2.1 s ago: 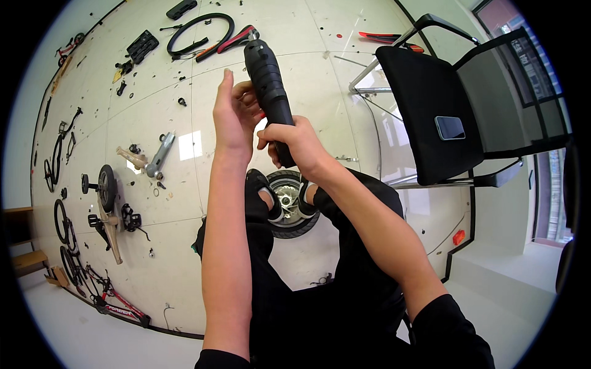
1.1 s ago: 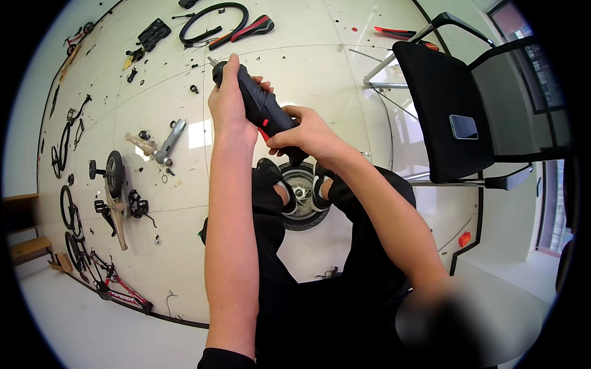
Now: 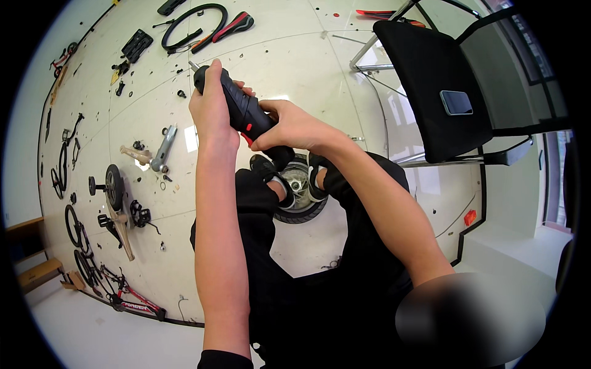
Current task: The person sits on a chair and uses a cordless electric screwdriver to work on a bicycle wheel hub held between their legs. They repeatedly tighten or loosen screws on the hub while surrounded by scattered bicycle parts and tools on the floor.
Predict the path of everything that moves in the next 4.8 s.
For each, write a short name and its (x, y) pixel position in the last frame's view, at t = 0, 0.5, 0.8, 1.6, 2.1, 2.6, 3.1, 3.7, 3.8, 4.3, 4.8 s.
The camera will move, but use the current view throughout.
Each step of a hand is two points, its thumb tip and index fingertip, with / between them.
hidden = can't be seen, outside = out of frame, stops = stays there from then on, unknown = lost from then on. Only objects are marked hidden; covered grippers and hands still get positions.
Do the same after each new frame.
black and red cordless screwdriver: (247, 115) (253, 115) (247, 118) (248, 115) (242, 110) (259, 108) (251, 109) (237, 115) (234, 118) (249, 100) (259, 96)
left hand: (219, 62)/(226, 78) (222, 65)/(234, 79) (223, 64)/(234, 79) (232, 58)/(236, 74) (195, 61)/(233, 65) (202, 52)/(259, 74) (184, 61)/(250, 74) (166, 71)/(240, 72) (165, 73)/(236, 76) (180, 63)/(193, 64) (189, 68)/(192, 73)
right hand: (255, 149)/(254, 129) (257, 147)/(256, 133) (251, 152)/(250, 142) (251, 151)/(254, 147) (251, 142)/(256, 139) (260, 140)/(259, 135) (254, 139)/(260, 139) (252, 139)/(256, 135) (250, 141)/(254, 136) (266, 122)/(268, 118) (283, 114)/(283, 108)

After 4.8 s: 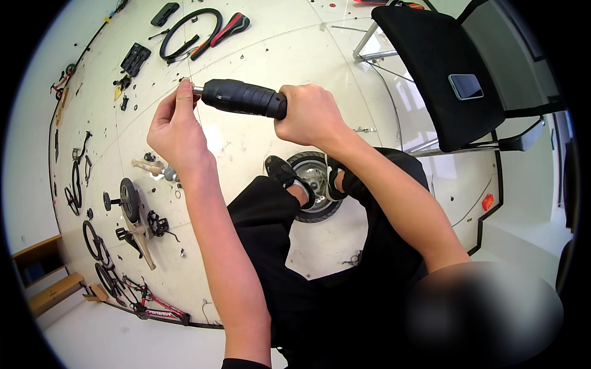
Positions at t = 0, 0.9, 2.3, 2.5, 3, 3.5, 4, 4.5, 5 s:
black and red cordless screwdriver: (260, 101) (283, 95) (323, 211) (319, 204) (322, 201) (305, 173) (261, 113) (252, 109) (262, 94)
left hand: (183, 82)/(188, 86) (223, 90)/(217, 82) (226, 89)/(232, 85) (252, 83)/(259, 80) (243, 83)/(249, 80) (234, 93)/(240, 89) (257, 69)/(251, 82) (235, 77)/(236, 73) (231, 47)/(243, 48)
right hand: (288, 116)/(288, 109) (306, 115)/(305, 109) (320, 218)/(325, 223) (320, 212)/(322, 217) (318, 212)/(322, 214) (296, 183)/(296, 187) (253, 146)/(263, 147) (271, 134)/(274, 127) (274, 123)/(275, 116)

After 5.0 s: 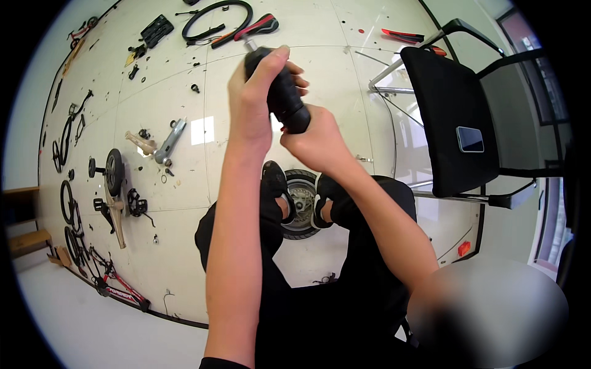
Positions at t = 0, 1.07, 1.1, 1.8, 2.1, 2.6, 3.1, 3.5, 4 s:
black and red cordless screwdriver: (288, 105) (256, 129) (256, 128) (266, 132) (270, 147) (257, 148) (258, 146) (257, 133) (282, 137)
left hand: (278, 50)/(285, 54) (263, 74)/(262, 87) (260, 74)/(259, 87) (281, 75)/(273, 89) (267, 82)/(264, 88) (261, 95)/(256, 101) (261, 91)/(255, 95) (260, 81)/(256, 90) (247, 76)/(243, 89)
right hand: (290, 136)/(291, 129) (262, 161)/(269, 162) (262, 161)/(269, 162) (272, 166)/(279, 165) (279, 188)/(284, 189) (276, 179)/(282, 176) (279, 169)/(280, 145) (279, 160)/(281, 146) (296, 182)/(283, 174)

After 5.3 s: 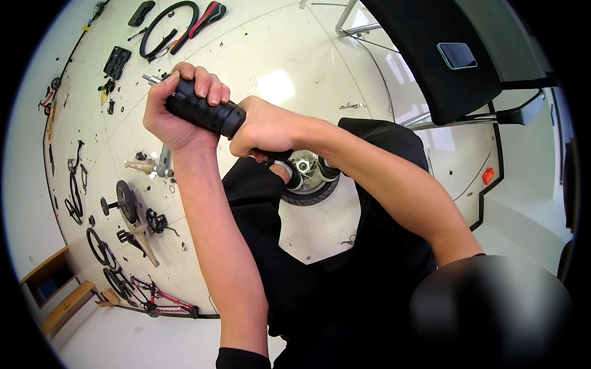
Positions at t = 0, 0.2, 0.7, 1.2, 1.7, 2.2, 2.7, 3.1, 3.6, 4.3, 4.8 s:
black and red cordless screwdriver: (220, 117) (222, 106) (218, 101) (222, 103) (219, 66) (220, 73) (223, 69) (221, 62) (231, 64) (238, 72) (242, 68)
left hand: (165, 82)/(188, 77) (174, 62)/(203, 54) (166, 80)/(173, 81) (163, 72)/(185, 70) (202, 44)/(219, 45) (212, 61)/(213, 47) (215, 63)/(222, 42) (207, 66)/(219, 41) (223, 66)/(228, 48) (230, 75)/(236, 55) (234, 70)/(242, 49)
right hand: (243, 150)/(250, 146) (242, 133)/(248, 125) (236, 122)/(243, 88) (223, 108)/(235, 125) (212, 79)/(225, 92) (213, 85)/(222, 97) (220, 93)/(232, 92) (219, 87)/(234, 86) (239, 69)/(232, 84) (246, 75)/(238, 94) (248, 71)/(237, 85)

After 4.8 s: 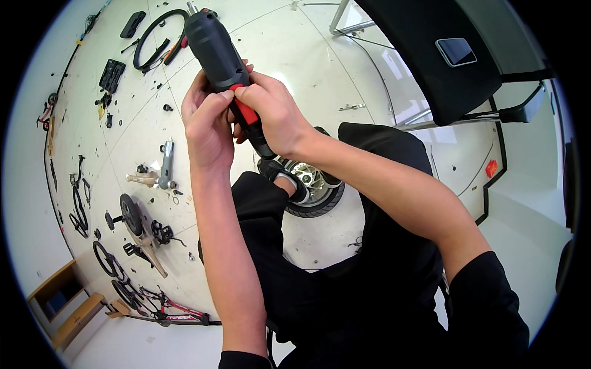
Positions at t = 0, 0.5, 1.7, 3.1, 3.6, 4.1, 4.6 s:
black and red cordless screwdriver: (234, 85) (231, 84) (217, 85) (240, 240) (276, 263) (287, 188) (257, 200)
left hand: (225, 89)/(232, 64) (216, 89)/(226, 63) (199, 78)/(203, 77) (191, 218)/(204, 209) (221, 274)/(246, 260) (290, 216)/(274, 177) (264, 215)/(255, 177)
right hand: (240, 89)/(230, 102) (231, 89)/(232, 103) (233, 111)/(244, 98) (264, 264)/(260, 244) (289, 263)/(293, 256) (283, 217)/(283, 214) (280, 231)/(279, 182)

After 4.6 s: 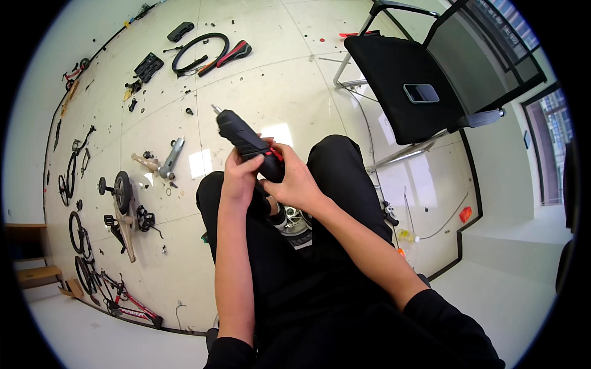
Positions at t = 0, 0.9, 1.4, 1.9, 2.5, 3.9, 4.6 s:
black and red cordless screwdriver: (257, 151) (200, 174) (200, 181) (203, 179) (217, 177) stops
left hand: (260, 156)/(259, 138) (200, 166)/(201, 146) (195, 165)/(203, 160) (197, 166)/(204, 155) (223, 172)/(226, 158) (229, 171)/(230, 154) (225, 167)/(223, 154)
right hand: (265, 181)/(274, 146) (280, 175)/(281, 168) (274, 185)/(274, 177) (269, 197)/(271, 186) (263, 209)/(265, 197) (275, 205)/(275, 197) (270, 208)/(279, 199)

